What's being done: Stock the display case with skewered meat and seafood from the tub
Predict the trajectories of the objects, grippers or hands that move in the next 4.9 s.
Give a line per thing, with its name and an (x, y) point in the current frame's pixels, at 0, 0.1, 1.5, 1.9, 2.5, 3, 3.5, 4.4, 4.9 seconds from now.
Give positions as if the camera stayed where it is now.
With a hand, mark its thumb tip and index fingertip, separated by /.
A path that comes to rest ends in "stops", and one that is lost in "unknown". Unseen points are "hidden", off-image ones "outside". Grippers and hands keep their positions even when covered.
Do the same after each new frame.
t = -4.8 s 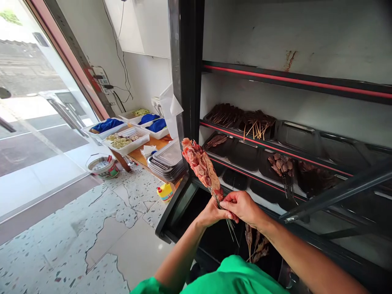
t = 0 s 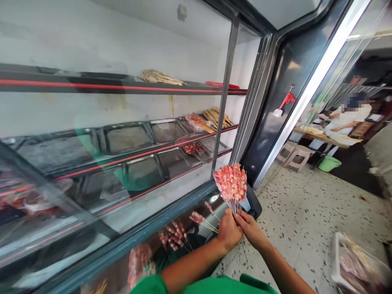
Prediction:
bunch of pink meat skewers: (232, 185) (239, 178) (236, 152) (228, 154) (220, 147) stops
left hand: (243, 223)/(236, 216) (246, 210)/(241, 205) (247, 170)/(246, 171) (238, 173)/(237, 174) (228, 158)/(229, 160) (230, 156)/(230, 158) (226, 157)/(227, 157) (227, 149)/(225, 151) unknown
right hand: (233, 214)/(228, 215) (240, 202)/(234, 203) (241, 165)/(240, 167) (233, 166)/(233, 169) (223, 156)/(223, 160) (227, 154)/(226, 158) (225, 153)/(226, 158) (227, 149)/(227, 152) unknown

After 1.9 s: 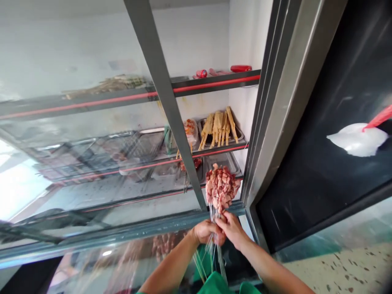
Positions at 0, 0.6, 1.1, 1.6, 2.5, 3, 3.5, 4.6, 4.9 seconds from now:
bunch of pink meat skewers: (220, 189) (219, 171) (221, 168) (220, 168) (221, 166) (222, 166) (222, 166) (224, 161) (223, 160)
left hand: (220, 232)/(220, 233) (223, 195)/(223, 197) (228, 191)/(227, 194) (223, 190)/(224, 190) (227, 178)/(226, 180) unknown
right hand: (216, 217)/(216, 219) (219, 187)/(218, 192) (228, 185)/(227, 189) (227, 183)/(228, 190) (230, 177)/(231, 181) unknown

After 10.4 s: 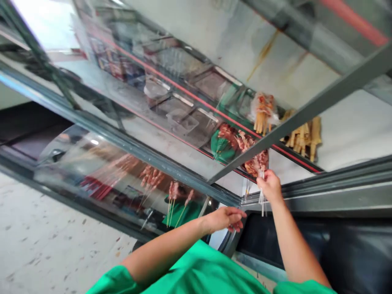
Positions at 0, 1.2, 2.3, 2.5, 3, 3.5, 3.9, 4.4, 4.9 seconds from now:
bunch of pink meat skewers: (255, 155) (264, 176) (278, 197) (277, 196) (274, 198) (202, 187) (103, 172) (172, 204) (274, 214)
left hand: (245, 217)/(246, 217) (256, 207)/(249, 210) (283, 234)/(268, 233) (285, 235)/(269, 235) (275, 238)/(266, 237) (205, 248)/(197, 252) (17, 248)/(71, 239) unknown
right hand: (256, 177)/(260, 178) (258, 204)/(261, 207) (285, 247)/(281, 244) stops

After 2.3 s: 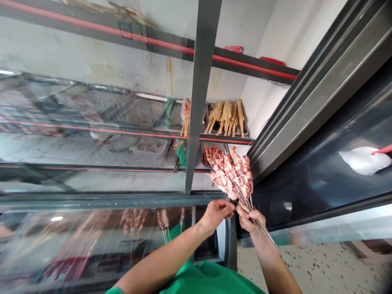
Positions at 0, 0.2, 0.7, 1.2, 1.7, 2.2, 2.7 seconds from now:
bunch of pink meat skewers: (234, 176) (234, 176) (230, 178) (158, 204) (33, 250) (124, 238) (229, 193)
left hand: (237, 205)/(234, 210) (238, 205)/(234, 211) (235, 211)/(233, 214) (178, 256)/(174, 265) outside unknown

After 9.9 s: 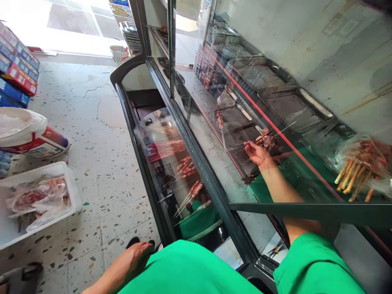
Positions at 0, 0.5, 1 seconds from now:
right hand: (248, 142)/(251, 142) (244, 141)/(246, 140) (258, 135)/(261, 133)

